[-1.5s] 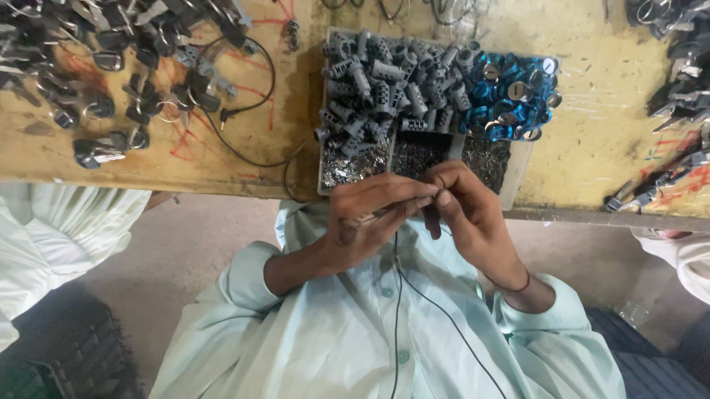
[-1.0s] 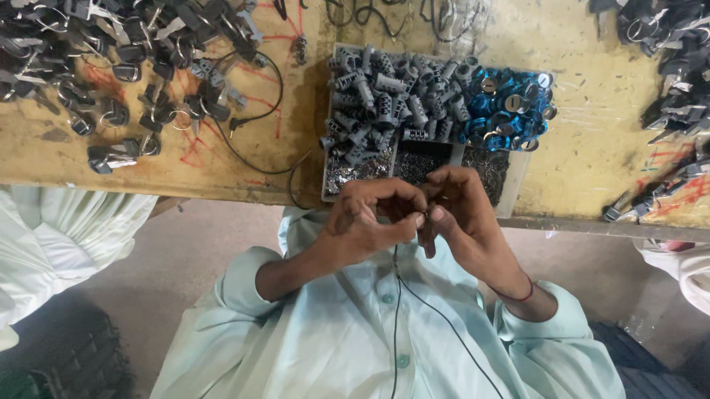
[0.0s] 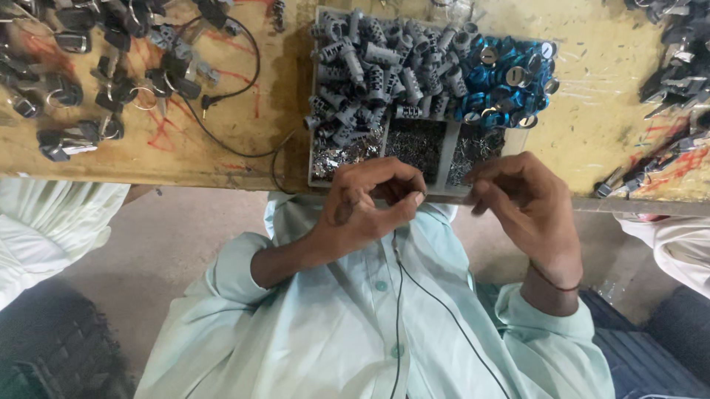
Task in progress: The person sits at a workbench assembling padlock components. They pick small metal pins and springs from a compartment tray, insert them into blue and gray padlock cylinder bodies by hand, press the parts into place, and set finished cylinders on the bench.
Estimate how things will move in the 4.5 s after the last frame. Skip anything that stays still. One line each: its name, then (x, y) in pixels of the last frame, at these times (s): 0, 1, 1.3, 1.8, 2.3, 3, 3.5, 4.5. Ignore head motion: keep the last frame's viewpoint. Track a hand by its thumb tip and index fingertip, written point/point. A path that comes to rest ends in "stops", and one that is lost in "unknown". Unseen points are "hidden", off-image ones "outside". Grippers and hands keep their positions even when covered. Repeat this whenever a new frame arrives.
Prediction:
gray lock cylinder body: (417, 196) (434, 214) (454, 213) (388, 206) (393, 202) (402, 203) (416, 203) (415, 222)
left hand: (419, 199)/(419, 189) (430, 217)/(437, 207) (446, 215)/(455, 207) (382, 205)/(385, 199) (387, 203)/(389, 196) (397, 206)/(398, 198) (410, 206)/(414, 197) (415, 219)/(418, 208)
right hand: (477, 183)/(481, 174) (448, 203)/(458, 200) (469, 209)/(477, 201) (483, 179)/(492, 173) (424, 188)/(429, 174) (449, 179)/(446, 153) (434, 216)/(450, 211) (425, 217)/(438, 211)

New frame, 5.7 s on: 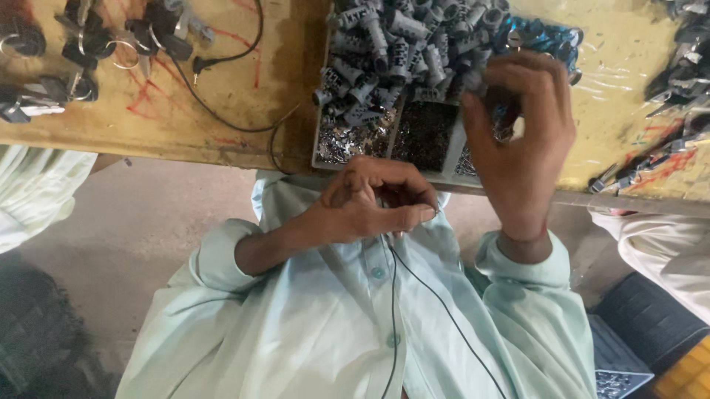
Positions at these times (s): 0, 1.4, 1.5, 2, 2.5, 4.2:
gray lock cylinder body: (430, 209) (438, 212) (438, 215) (435, 200) (432, 199) (416, 182)
blue lock cap: hidden hidden hidden (446, 209) (445, 209) (424, 184)
left hand: (427, 215)/(431, 208) (434, 225)/(439, 212) (435, 226)/(439, 215) (423, 215)/(430, 209) (415, 212)/(420, 207) (421, 194)/(428, 175)
right hand: (472, 105)/(488, 84) (502, 137)/(512, 129) (502, 146)/(511, 138) (456, 221)/(454, 200) (460, 208)/(450, 191) (650, 75)/(668, 55)

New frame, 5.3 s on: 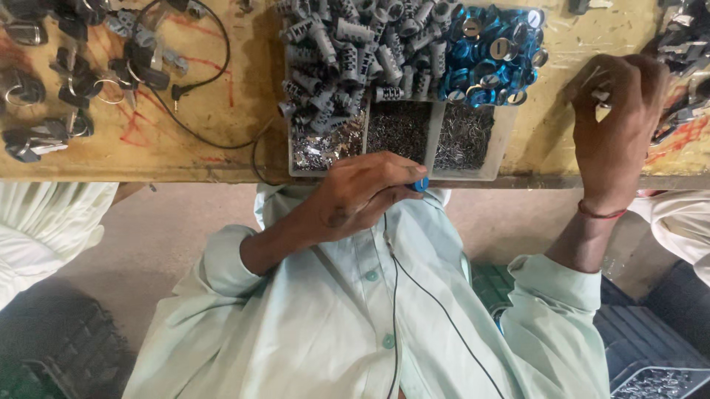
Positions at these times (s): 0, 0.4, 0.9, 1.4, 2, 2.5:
gray lock cylinder body: (409, 185) (415, 187) (414, 195) (469, 156) (549, 99) (549, 99)
blue lock cap: (420, 183) (426, 184) (424, 195) (477, 160) (551, 111) (551, 111)
black-headed keys on ring: (601, 98) (619, 126) (456, 195) (426, 212) (551, 125) (551, 125)
left hand: (415, 198)/(415, 178) (419, 200)/(419, 179) (414, 204)/(419, 186) (410, 223)/(412, 210) (337, 179)/(341, 157) (351, 171)/(354, 153)
right hand: (592, 102)/(599, 90) (605, 129)/(612, 123) (475, 188)/(474, 180) (428, 215)/(421, 179) (493, 137)/(498, 122) (415, 154)/(423, 146)

